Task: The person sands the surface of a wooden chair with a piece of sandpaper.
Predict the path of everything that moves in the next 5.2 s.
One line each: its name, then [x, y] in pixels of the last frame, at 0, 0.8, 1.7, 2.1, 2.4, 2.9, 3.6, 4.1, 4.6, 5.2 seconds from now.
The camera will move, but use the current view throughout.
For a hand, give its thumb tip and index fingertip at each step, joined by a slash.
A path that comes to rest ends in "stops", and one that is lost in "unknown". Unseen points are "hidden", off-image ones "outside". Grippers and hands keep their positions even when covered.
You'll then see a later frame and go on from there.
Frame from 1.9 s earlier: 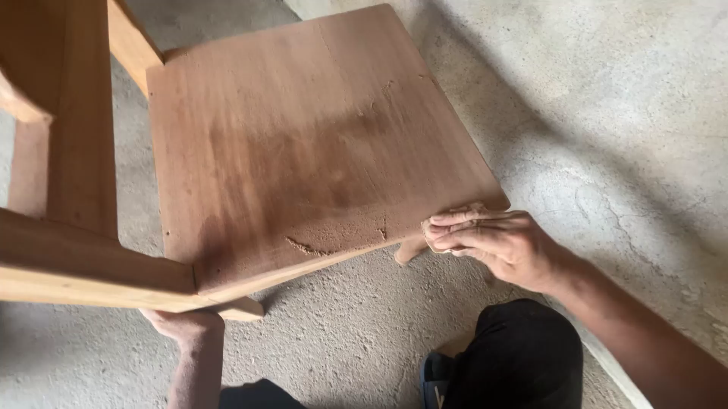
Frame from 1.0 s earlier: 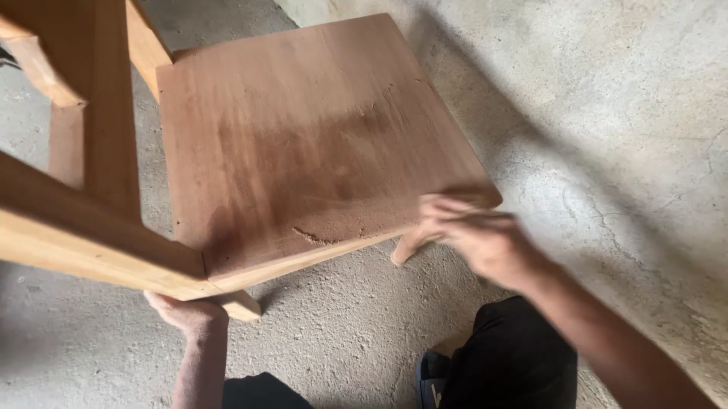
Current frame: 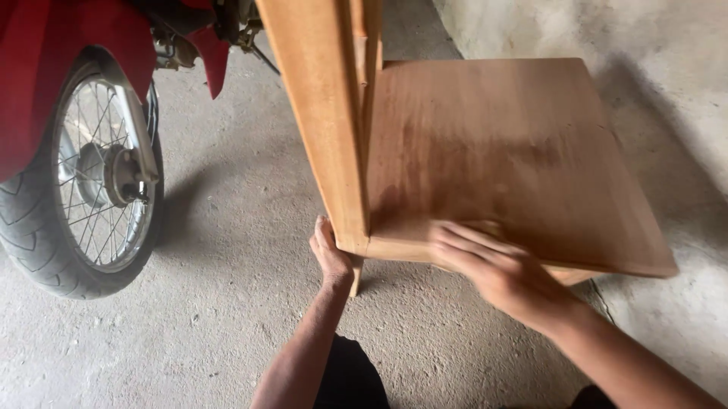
small folded piece of sandpaper: [466, 234] [409, 217] [413, 208] [408, 203] [506, 230] [514, 232] [512, 241] [550, 238] [494, 230] [499, 227]
left hand: [317, 221]/[333, 224] [315, 226]/[325, 227] [317, 222]/[335, 221] [315, 222]/[330, 219] [314, 223]/[321, 226] [311, 229]/[315, 223] [312, 229]/[319, 220] stops
right hand: [453, 259]/[438, 250] [399, 235]/[371, 232] [394, 236]/[385, 238] [386, 233]/[381, 231] [494, 280]/[482, 260] [490, 270]/[487, 264] [488, 270]/[484, 264] [520, 272]/[516, 261] [460, 263]/[458, 261] [478, 260]/[469, 251]

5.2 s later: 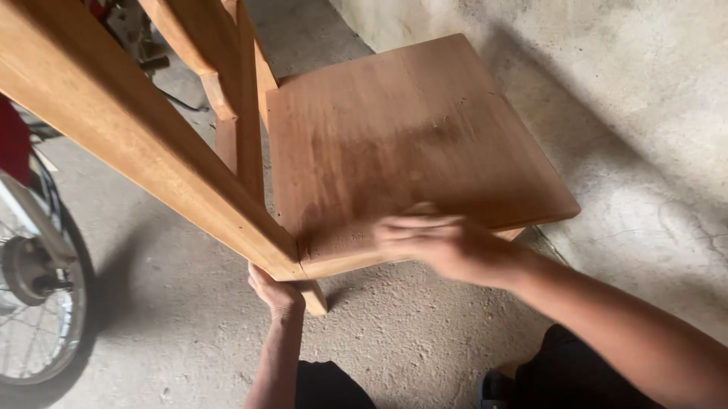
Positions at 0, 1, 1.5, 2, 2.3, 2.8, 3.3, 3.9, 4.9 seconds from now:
small folded piece of sandpaper: [412, 216] [365, 124] [388, 162] [399, 205] [329, 134] [295, 174] [298, 199] [306, 164] [298, 175]
left hand: [250, 263]/[261, 249] [248, 253]/[273, 245] [251, 254]/[276, 249] [253, 254]/[276, 253] [253, 254]/[278, 254] [251, 253]/[274, 259] [253, 254]/[276, 259] [254, 251]/[276, 259] [253, 252]/[267, 252]
right hand: [402, 252]/[390, 247] [363, 136]/[356, 138] [391, 183]/[382, 188] [412, 243]/[386, 215] [328, 154]/[322, 151] [296, 202]/[296, 207] [288, 235]/[282, 244] [287, 167]/[294, 178] [289, 197]/[273, 193]

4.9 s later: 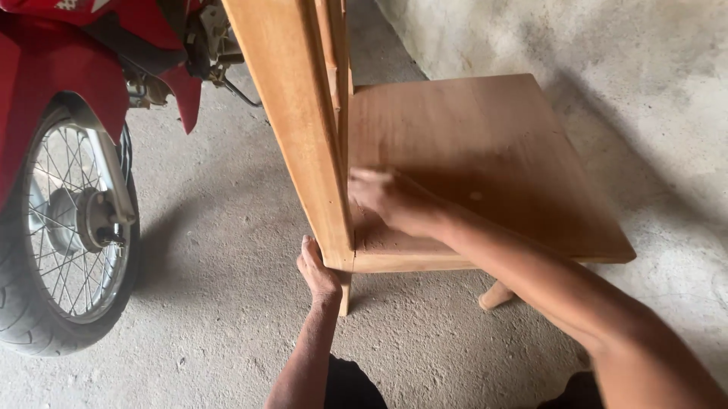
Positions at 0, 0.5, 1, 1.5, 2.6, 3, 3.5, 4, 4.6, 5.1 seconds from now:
small folded piece of sandpaper: [371, 176] [397, 217] [371, 150] [365, 128] [412, 187] [404, 177] [387, 177] [380, 140] [423, 131] [433, 165]
left hand: [303, 241]/[314, 245] [307, 240]/[329, 242] [307, 239]/[321, 254] [304, 236]/[320, 250] [307, 240]/[326, 252] [307, 239]/[325, 250] [308, 239]/[326, 252] [309, 239]/[328, 252] [307, 234]/[325, 245] [305, 238]/[325, 245]
right hand: [359, 195]/[345, 188] [381, 243]/[371, 251] [365, 167]/[360, 168] [361, 144]/[361, 153] [398, 201]/[389, 196] [395, 192]/[383, 194] [378, 188]/[362, 188] [369, 150]/[365, 148] [417, 145]/[412, 144] [428, 179]/[421, 183]

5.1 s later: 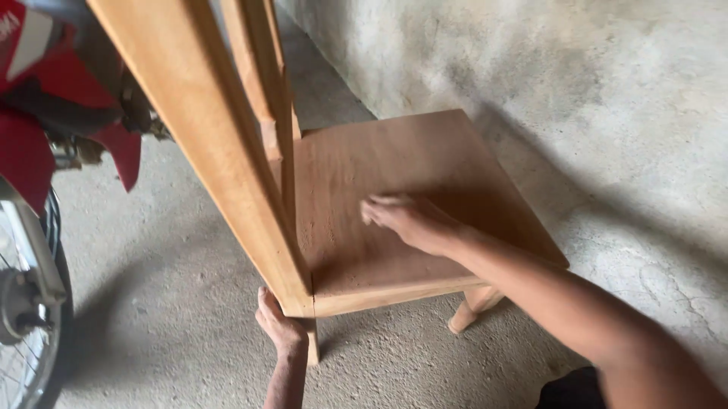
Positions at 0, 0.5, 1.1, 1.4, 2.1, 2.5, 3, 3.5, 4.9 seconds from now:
small folded piece of sandpaper: [380, 203] [424, 250] [412, 245] [360, 190] [364, 218] [394, 236] [388, 264] [380, 252] [368, 229]
left hand: [263, 292]/[285, 296] [262, 296]/[274, 282] [256, 299]/[264, 284] [255, 293]/[263, 280] [257, 293]/[279, 281] [265, 290]/[288, 293] stops
right hand: [377, 217]/[371, 222] [416, 279]/[411, 274] [403, 261]/[396, 264] [361, 201]/[361, 210] [359, 230]/[357, 238] [397, 259]/[378, 249] [390, 307]/[366, 277] [374, 273]/[372, 277] [362, 249]/[357, 256]

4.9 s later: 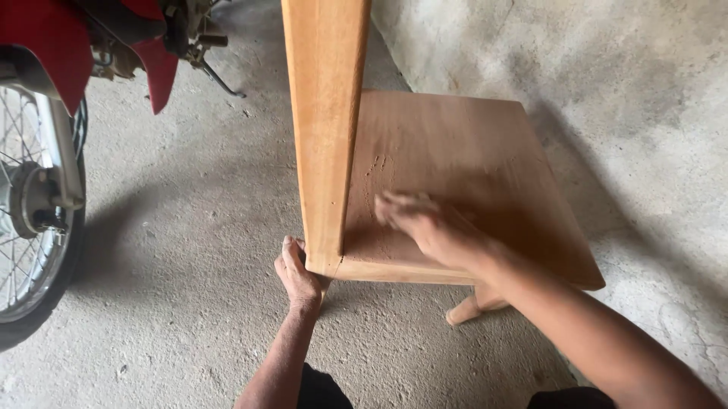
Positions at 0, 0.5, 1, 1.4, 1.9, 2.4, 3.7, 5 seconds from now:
small folded piece of sandpaper: [403, 202] [407, 236] [438, 235] [457, 157] [471, 179] [503, 237] [460, 162] [445, 158]
right hand: [393, 221]/[385, 227] [394, 268]/[385, 265] [423, 276]/[412, 255] [458, 169]/[452, 177] [472, 194]/[462, 194] [497, 261]/[482, 248] [462, 174]/[452, 177] [440, 171]/[433, 158]

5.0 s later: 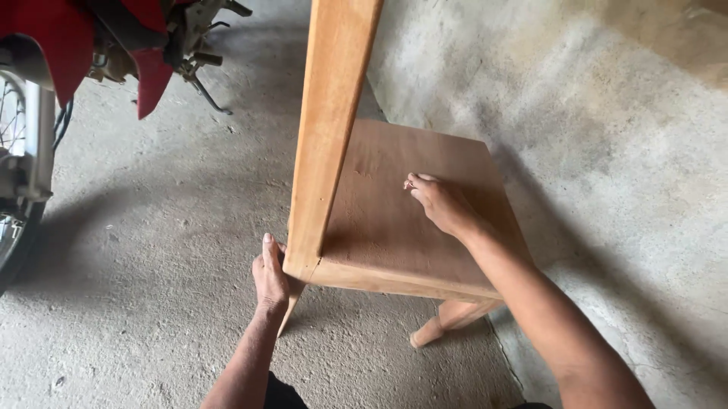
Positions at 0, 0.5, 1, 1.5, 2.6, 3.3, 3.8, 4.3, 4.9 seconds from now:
small folded piece of sandpaper: [417, 182] [418, 218] [434, 244] [424, 234] [437, 189] [443, 196] [447, 198] [463, 242] [450, 244]
left hand: [266, 236]/[286, 258] [264, 235]/[287, 253] [267, 238]/[286, 251] [268, 240]/[286, 255] [262, 237]/[281, 254] [256, 237]/[285, 252] [261, 239]/[288, 241] [256, 237]/[287, 242] [257, 238]/[287, 249]
right hand: [412, 192]/[407, 181] [417, 239]/[400, 224] [432, 266]/[415, 256] [427, 251]/[415, 244] [441, 201]/[434, 191] [446, 206]/[438, 193] [449, 211]/[440, 200] [463, 258]/[453, 250] [452, 260]/[438, 257]

